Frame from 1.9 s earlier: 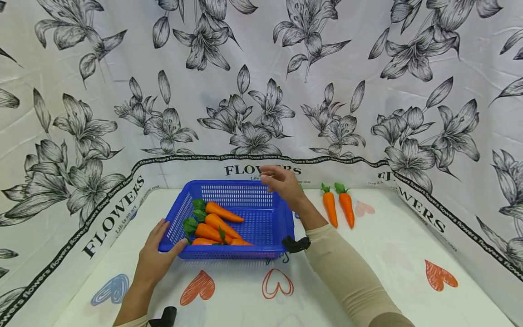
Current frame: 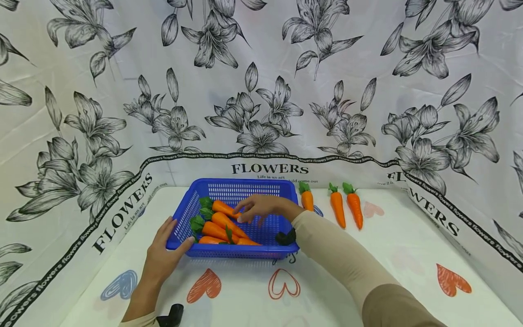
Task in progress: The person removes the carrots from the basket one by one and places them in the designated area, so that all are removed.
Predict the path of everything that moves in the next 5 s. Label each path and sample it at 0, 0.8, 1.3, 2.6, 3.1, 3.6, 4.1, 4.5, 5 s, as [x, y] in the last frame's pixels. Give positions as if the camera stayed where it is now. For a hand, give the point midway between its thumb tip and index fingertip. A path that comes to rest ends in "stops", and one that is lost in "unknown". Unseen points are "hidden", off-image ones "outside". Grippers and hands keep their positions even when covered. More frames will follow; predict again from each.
orange toy carrot: [247, 243] [247, 243] [248, 242] [247, 210] [250, 201] [255, 199] [265, 203] [276, 202] [293, 194]
right hand: [230, 219] [238, 245] [242, 244] [233, 201] [238, 189] [246, 184] [256, 187] [269, 186] [287, 179]

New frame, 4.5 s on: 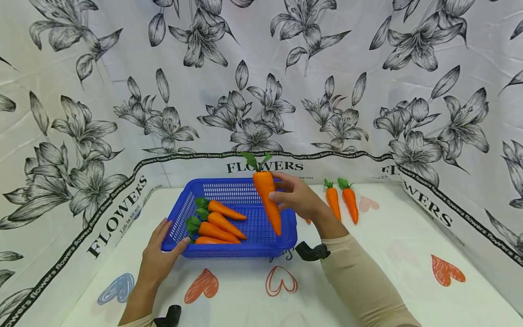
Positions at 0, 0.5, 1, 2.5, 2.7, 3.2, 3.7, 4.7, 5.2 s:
orange toy carrot: [268, 200] [284, 192] [302, 188] [341, 186] [346, 187] [357, 186] [367, 185] [374, 192] [377, 196]
right hand: [261, 184] [279, 176] [296, 172] [339, 173] [345, 173] [356, 172] [366, 173] [375, 181] [376, 185]

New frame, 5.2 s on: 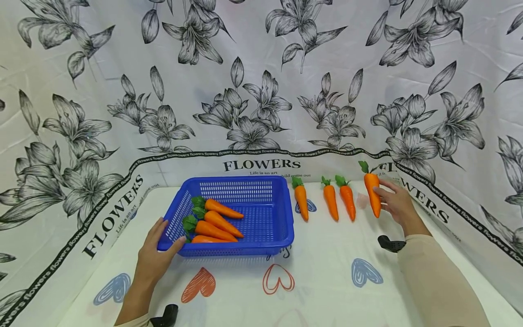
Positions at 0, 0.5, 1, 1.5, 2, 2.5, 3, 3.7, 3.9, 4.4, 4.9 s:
orange toy carrot: [373, 193] [371, 198] [369, 199] [368, 201] stops
right hand: [373, 182] [370, 187] [368, 190] [367, 194] [365, 196] [365, 197] [367, 197] [377, 194] [379, 190] [377, 176] [373, 172]

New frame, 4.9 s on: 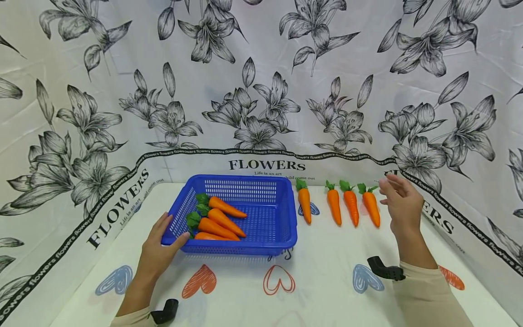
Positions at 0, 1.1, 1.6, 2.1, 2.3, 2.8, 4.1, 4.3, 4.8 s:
right hand: [380, 177] [351, 165] [323, 156] [293, 158] [285, 159] [264, 159] [236, 164] [233, 167] [226, 178]

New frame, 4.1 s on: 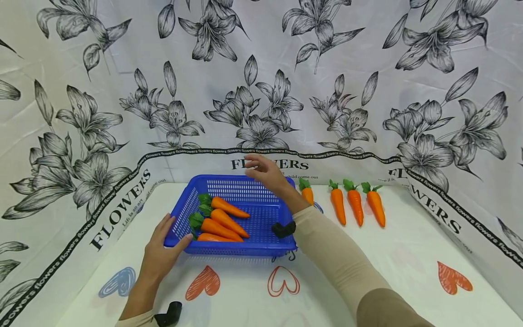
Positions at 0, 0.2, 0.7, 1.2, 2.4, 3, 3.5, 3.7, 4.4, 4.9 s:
right hand: [239, 164] [235, 167] [229, 179] [222, 185] [222, 202] [222, 208] [220, 209] [218, 208] [214, 207] [217, 194]

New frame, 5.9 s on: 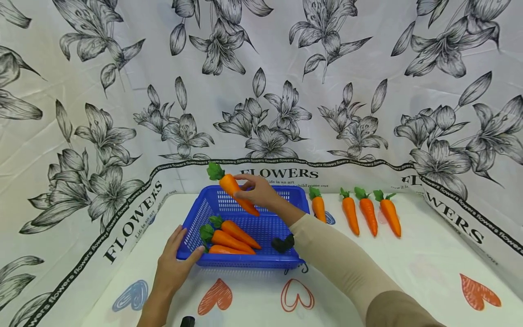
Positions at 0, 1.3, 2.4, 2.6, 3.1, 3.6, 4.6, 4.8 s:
orange toy carrot: [238, 193] [270, 190] [311, 206] [319, 206] [340, 211] [347, 220] [339, 242] [337, 246]
right hand: [227, 186] [266, 178] [312, 192] [320, 192] [342, 196] [348, 204] [336, 228] [335, 232]

